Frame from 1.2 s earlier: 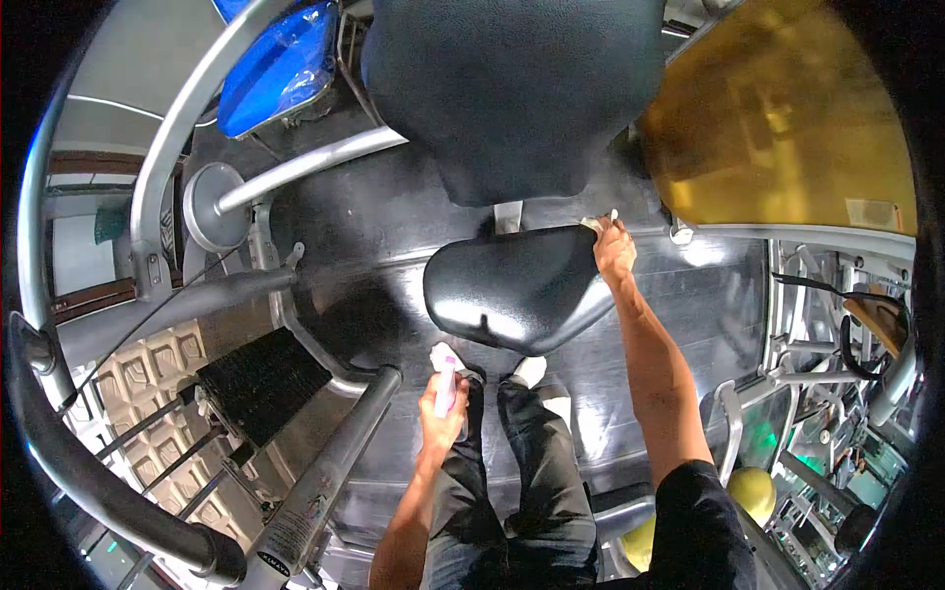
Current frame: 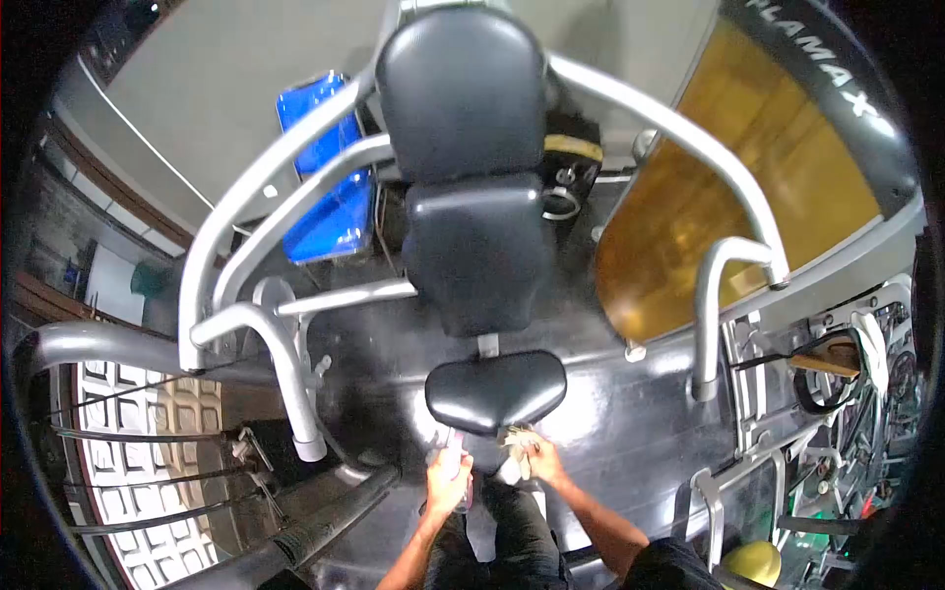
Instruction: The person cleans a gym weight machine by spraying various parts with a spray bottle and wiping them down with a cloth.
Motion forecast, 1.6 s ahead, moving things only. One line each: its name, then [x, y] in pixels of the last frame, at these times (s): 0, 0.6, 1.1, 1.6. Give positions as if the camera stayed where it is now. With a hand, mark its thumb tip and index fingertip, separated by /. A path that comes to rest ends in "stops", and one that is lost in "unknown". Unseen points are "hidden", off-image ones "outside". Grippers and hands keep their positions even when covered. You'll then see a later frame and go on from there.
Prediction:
small pink and white spray bottle: [455, 462] [549, 504] [609, 465] [668, 439]
beige cleaning cloth: [518, 447] [666, 421] [746, 439] [773, 369]
left hand: [468, 459]/[466, 457] [576, 501]/[576, 483] [630, 470]/[642, 444] [684, 445]/[685, 414]
right hand: [525, 444]/[518, 435] [694, 426]/[688, 398] [772, 446]/[766, 424] [795, 370]/[786, 353]

